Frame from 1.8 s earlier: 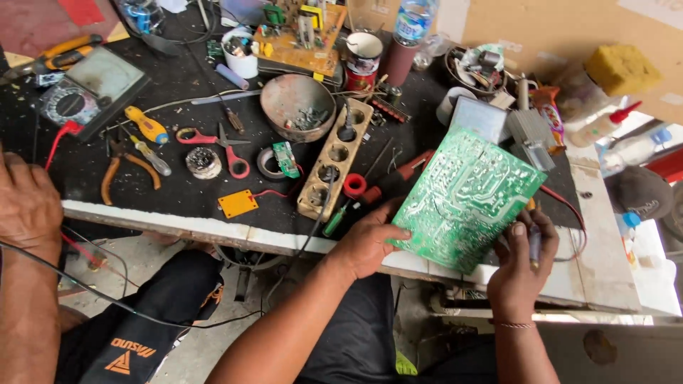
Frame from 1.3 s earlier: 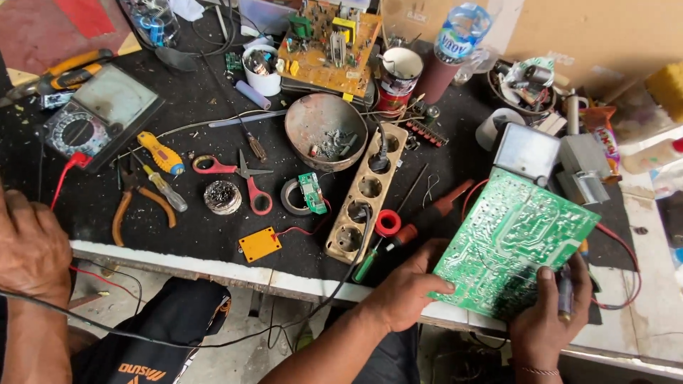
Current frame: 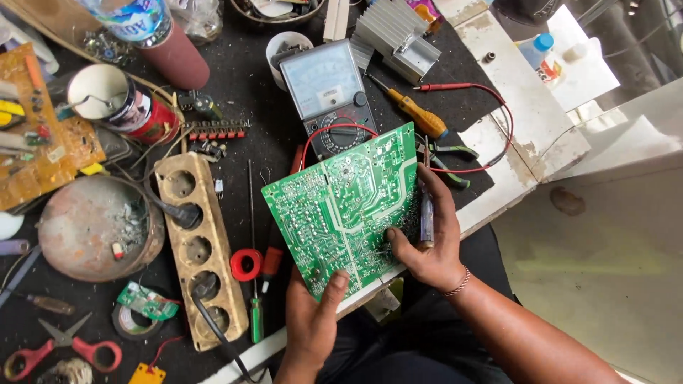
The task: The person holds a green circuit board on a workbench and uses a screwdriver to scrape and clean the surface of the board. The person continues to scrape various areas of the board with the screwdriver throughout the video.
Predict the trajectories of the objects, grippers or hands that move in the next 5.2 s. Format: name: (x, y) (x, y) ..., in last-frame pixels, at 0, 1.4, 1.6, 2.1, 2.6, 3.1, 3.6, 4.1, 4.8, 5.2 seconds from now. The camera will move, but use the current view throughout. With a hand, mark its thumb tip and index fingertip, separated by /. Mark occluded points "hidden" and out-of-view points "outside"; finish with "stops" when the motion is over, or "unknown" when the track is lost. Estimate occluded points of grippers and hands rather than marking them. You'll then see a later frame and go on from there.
large green circuit board: (347, 211) (364, 213) (362, 214) (359, 212) (360, 213) (356, 211) (356, 213) (354, 215) stops
screwdriver with dark purple handle: (427, 208) (437, 208) (432, 207) (429, 209) (429, 211) (428, 205) (431, 210) (426, 204) (451, 211) (413, 238)
left hand: (343, 276)/(329, 245) (355, 261)/(285, 239) (362, 259)/(341, 235) (368, 259)/(361, 248) (367, 260)/(362, 253) (367, 261)/(362, 251) (366, 262)/(362, 256) (370, 258)/(359, 255) stops
right hand: (394, 230)/(423, 170) (406, 224)/(431, 169) (400, 226)/(427, 169) (403, 224)/(420, 168) (400, 225)/(417, 168) (398, 218)/(415, 165) (400, 218)/(422, 166) (401, 211)/(420, 165) (435, 206)/(421, 174) (393, 239)/(390, 218)

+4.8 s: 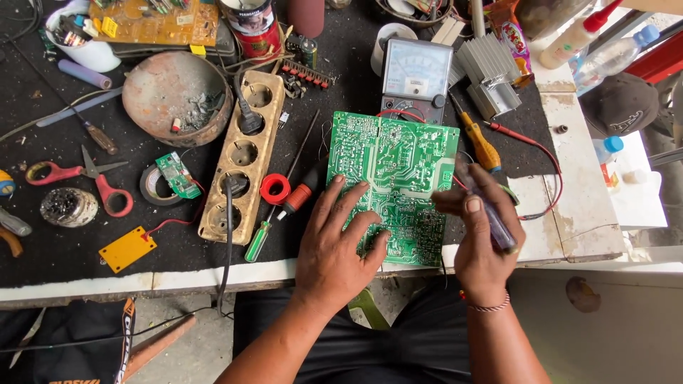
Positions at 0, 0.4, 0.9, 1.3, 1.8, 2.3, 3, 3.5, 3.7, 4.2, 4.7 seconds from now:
screwdriver with dark purple handle: (487, 213) (438, 226) (426, 233) (425, 234) (426, 230) (426, 230) (429, 226) (429, 226) (432, 223) (427, 226) (423, 221)
right hand: (473, 202)/(474, 169) (419, 218)/(424, 199) (410, 227)/(411, 216) (410, 227)/(410, 216) (410, 226)/(412, 213) (410, 225)/(411, 214) (410, 226)/(411, 214) (412, 223)/(416, 210) (415, 222)/(418, 207) (411, 221)/(415, 206) (408, 221)/(414, 204)

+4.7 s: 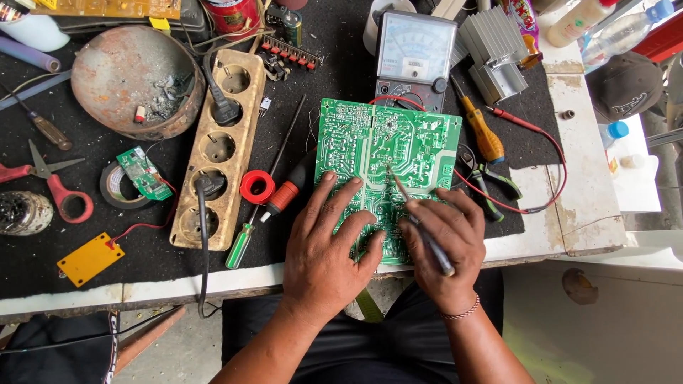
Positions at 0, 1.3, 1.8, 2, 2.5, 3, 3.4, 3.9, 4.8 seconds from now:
right hand: (404, 222)/(411, 204) (416, 223)/(420, 199) (412, 225)/(416, 200) (413, 225)/(415, 199) (416, 228)/(417, 204) (423, 236)/(416, 216) (422, 233)/(416, 214) (417, 229)/(417, 208) (415, 230)/(415, 209)

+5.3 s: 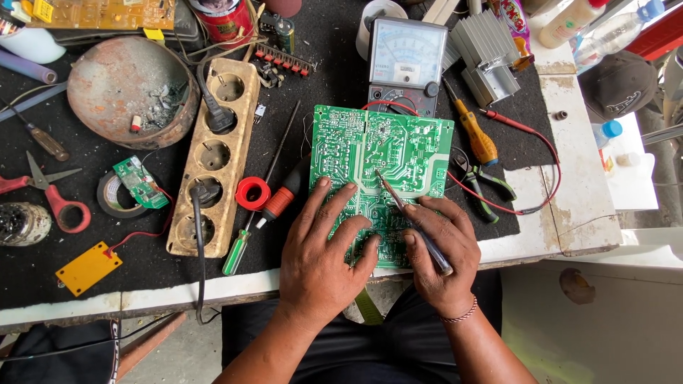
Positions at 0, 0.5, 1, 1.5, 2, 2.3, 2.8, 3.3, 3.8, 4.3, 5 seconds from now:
screwdriver with dark purple handle: (413, 223) (420, 227) (426, 239) (429, 238) (425, 238) (425, 238) (426, 240) (425, 240) (426, 236) (423, 247) (439, 248)
left hand: (376, 235)/(366, 225) (376, 233)/(366, 225) (377, 233)/(367, 226) (376, 233)/(366, 225) (377, 232)/(367, 226) (377, 232)/(367, 226) (377, 233)/(367, 225) (376, 233)/(366, 226) (376, 233)/(366, 225) (369, 234)/(363, 208) (371, 234)/(365, 216)
right hand: (411, 234)/(410, 211) (419, 234)/(414, 217) (421, 241)/(418, 231) (426, 236)/(422, 227) (420, 238)/(417, 227) (419, 238)/(417, 229) (420, 239)/(417, 230) (421, 240)/(417, 230) (423, 236)/(420, 227) (422, 245)/(418, 237) (431, 245)/(425, 239)

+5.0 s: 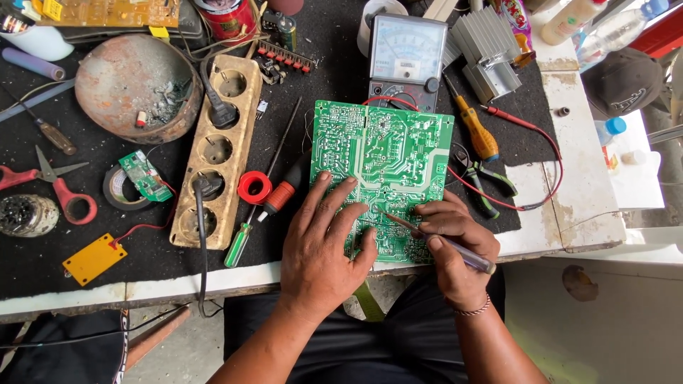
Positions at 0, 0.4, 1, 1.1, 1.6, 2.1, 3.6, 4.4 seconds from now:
screwdriver with dark purple handle: (439, 241) (431, 238) (426, 236) (421, 238) (446, 238) stops

